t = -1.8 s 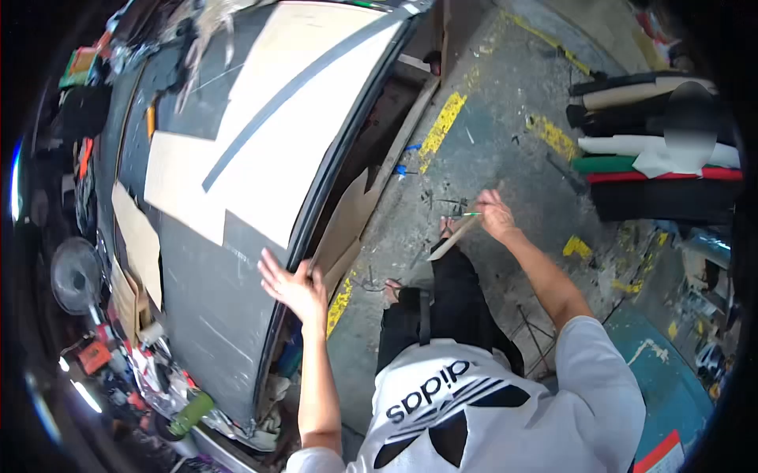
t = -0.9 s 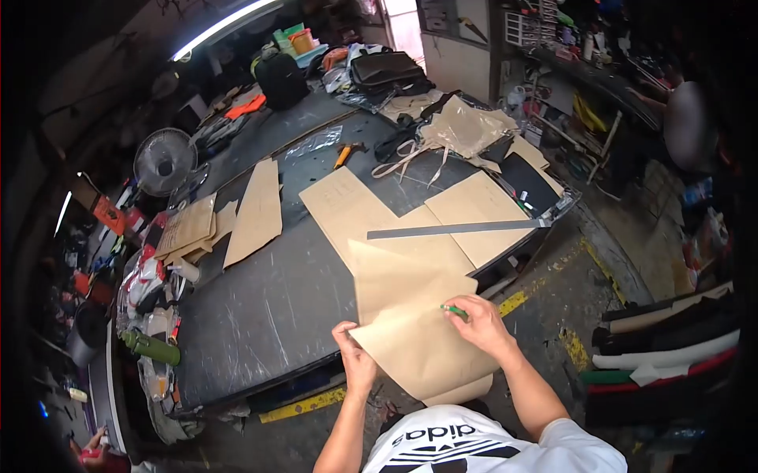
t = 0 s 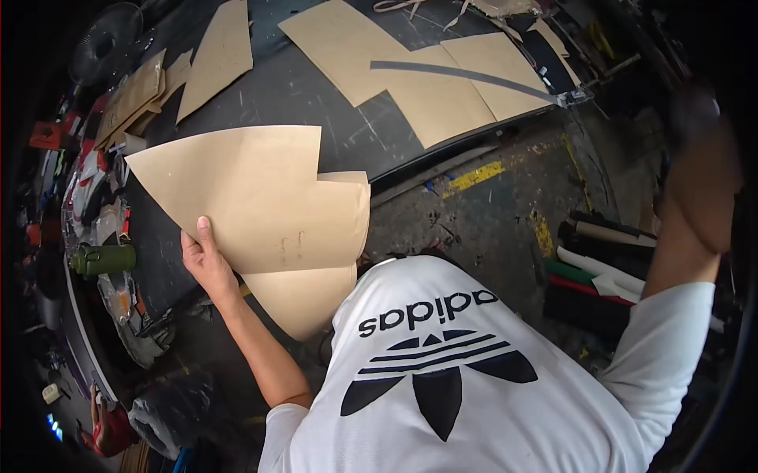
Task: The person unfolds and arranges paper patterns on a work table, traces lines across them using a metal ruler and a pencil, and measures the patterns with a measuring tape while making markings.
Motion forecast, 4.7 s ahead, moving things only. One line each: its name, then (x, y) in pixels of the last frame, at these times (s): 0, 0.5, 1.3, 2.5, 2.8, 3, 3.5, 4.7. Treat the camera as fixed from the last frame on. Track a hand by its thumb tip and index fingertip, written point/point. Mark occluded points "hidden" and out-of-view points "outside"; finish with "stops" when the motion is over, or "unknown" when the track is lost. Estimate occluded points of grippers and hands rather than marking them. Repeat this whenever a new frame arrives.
green pencil: hidden hidden hidden hidden hidden hidden (446, 19) (484, 117)
notched tapered paper pattern: (270, 213) (266, 214) (265, 168) (295, 196) (298, 192) (300, 113) (330, 115) (350, 139)
notched tapered paper pattern: (346, 177) (341, 161) (333, 139) (221, 180) (236, 158) (297, 79) (258, 101) (290, 110)
rectangular paper pattern with sketch: (341, 47) (341, 47) (341, 47) (328, 30) (350, 0) (363, 16) stops
left hand: (203, 219)/(207, 210) (208, 215)/(211, 206) (212, 175)/(212, 174) (236, 226)/(235, 220) (232, 202)/(232, 199) (253, 100)/(249, 94) (325, 89)/(331, 87) (394, 108)/(386, 81)

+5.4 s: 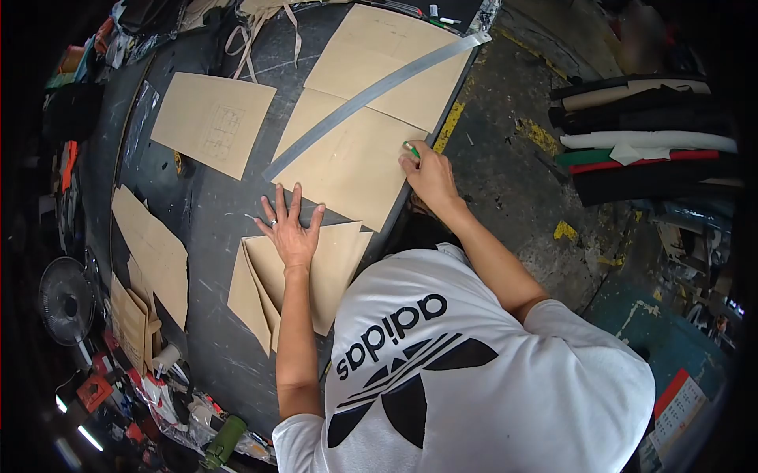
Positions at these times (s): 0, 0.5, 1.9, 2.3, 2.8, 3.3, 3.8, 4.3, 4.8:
green pencil: (412, 150) (418, 149) (328, 245) (330, 241) (326, 227) (324, 228) (330, 232) (281, 193) (323, 211)
notched tapered paper pattern: (314, 272) (312, 269) (282, 272) (282, 272) (276, 275) (275, 274) (277, 276) (268, 264) (256, 229)
notched tapered paper pattern: (249, 296) (208, 324) hidden hidden hidden hidden hidden (255, 389) (255, 389)
squarish brown paper pattern: (346, 156) (345, 157) (329, 177) stops
left hand: (323, 209)/(299, 186) (320, 209)/(294, 188) (233, 262)/(211, 269) (234, 263)/(211, 269) (231, 272)/(202, 287) (232, 271)/(206, 282) (232, 270)/(207, 281) (256, 260)/(227, 241) (213, 246)/(217, 250)
right hand: (404, 159)/(409, 147) (403, 157)/(411, 145) (333, 259)/(318, 245) (333, 259)/(321, 242) (336, 248)/(321, 221) (339, 250)/(323, 221) (339, 254)/(332, 229) (284, 200)/(272, 196) (318, 229)/(322, 209)

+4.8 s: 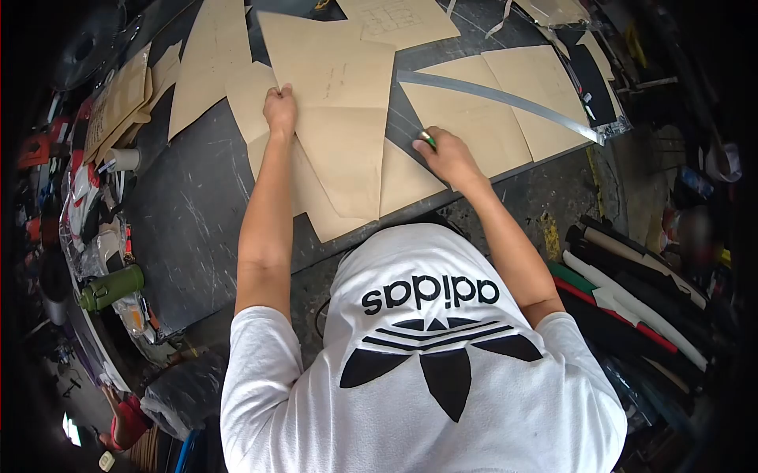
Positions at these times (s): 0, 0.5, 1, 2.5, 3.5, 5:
green pencil: (429, 140) (402, 147) (425, 116) (436, 141) (452, 176) (446, 167)
notched tapered paper pattern: (338, 106) (330, 113) (349, 99) (365, 117) (367, 114) (364, 110)
notched tapered paper pattern: (320, 201) (320, 201) (294, 190) (312, 204) (352, 219) (328, 202)
left hand: (289, 84)/(284, 92) (272, 100)/(260, 100) (271, 120)/(235, 113) (257, 151)/(230, 150) (348, 150)/(314, 115) (376, 169)/(356, 128)
right hand: (415, 147)/(426, 138) (382, 157)/(395, 149) (408, 131)/(416, 110) (423, 159)/(431, 121) (440, 185)/(446, 160) (434, 175)/(440, 158)

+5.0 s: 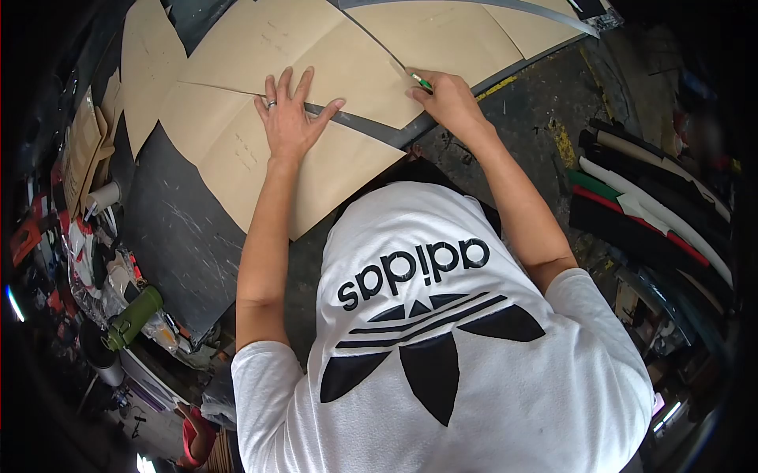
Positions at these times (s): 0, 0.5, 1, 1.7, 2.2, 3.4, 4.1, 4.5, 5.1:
green pencil: (423, 83) (429, 86) (430, 93) (365, 141) (352, 117) (373, 120) (374, 121) (347, 108) (306, 90)
notched tapered paper pattern: (310, 50) (315, 52) (316, 51) (287, 64) (271, 61) (281, 63) (279, 68) (279, 68) (251, 73)
notched tapered paper pattern: (267, 160) (266, 153) (264, 153) (244, 162) (247, 160) (241, 157) (243, 161) (243, 161) (222, 172)
left hand: (344, 106)/(309, 71) (344, 107)/(312, 73) (342, 91)/(311, 56) (337, 84)/(301, 53) (298, 82)/(294, 61) (317, 101)/(296, 63) unknown
right hand: (411, 94)/(413, 74) (416, 95)/(421, 77) (421, 97)/(421, 84) (368, 160)/(360, 132) (347, 130)/(345, 108) (366, 129)/(368, 118) (370, 128)/(369, 118) (324, 90)/(321, 83) (297, 114)/(289, 93)

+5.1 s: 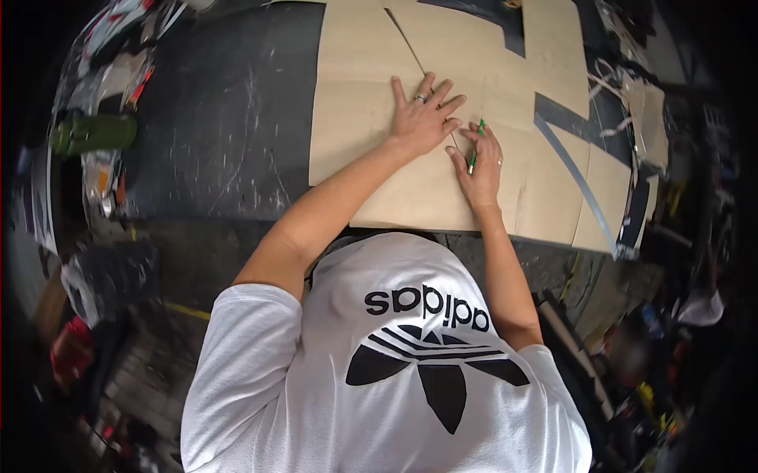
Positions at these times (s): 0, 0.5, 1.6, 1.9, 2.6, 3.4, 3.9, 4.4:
green pencil: (476, 145) (473, 144) (466, 145) (479, 158) (534, 201) (524, 202) (522, 210) (522, 213)
notched tapered paper pattern: (480, 101) (492, 110) (502, 128) (502, 137) (503, 131) (502, 131) (503, 134) (513, 133)
notched tapered paper pattern: (373, 124) (390, 142) (409, 141) (409, 151) (417, 154) (421, 140) stops
left hand: (456, 123)/(463, 100) (378, 80)/(341, 58) (445, 120)/(443, 79) (442, 125)/(441, 78) (444, 148)/(455, 118) (472, 219)/(481, 188) (474, 192)/(484, 157) (465, 162)/(475, 119)
right hand: (450, 150)/(464, 132) (453, 149)/(463, 132) (456, 151)/(461, 138) (463, 169)/(469, 148) (515, 198)/(530, 195) (515, 198)/(523, 189) (514, 205)/(523, 196) (514, 210)/(521, 199)

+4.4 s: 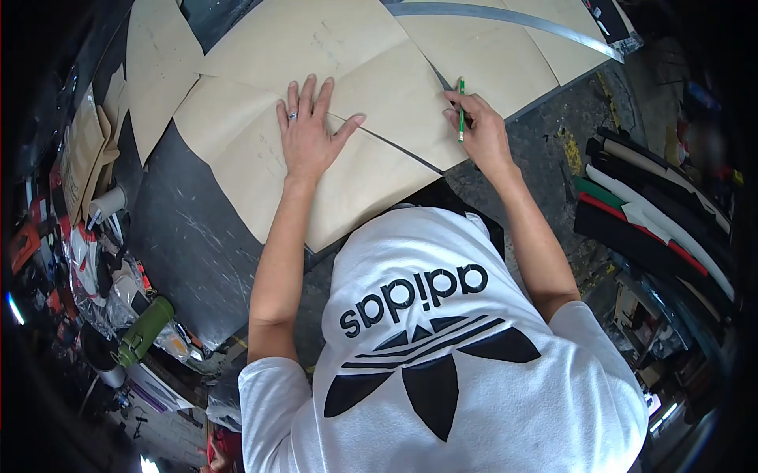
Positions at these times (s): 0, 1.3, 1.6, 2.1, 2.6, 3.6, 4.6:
green pencil: (461, 109) (427, 68) (429, 73) (424, 69) (423, 65) (418, 61) (417, 61)
notched tapered paper pattern: (349, 65) (342, 72) (344, 76) (347, 79) (360, 83) (346, 73) (347, 73)
left hand: (362, 120)/(329, 81) (315, 100)/(265, 80) unknown
right hand: (450, 114)/(448, 97) (417, 73)/(416, 47) (422, 79)/(418, 52) (417, 76)/(411, 49) (413, 73)/(405, 46) (418, 66)/(403, 44) (414, 64)/(408, 46)

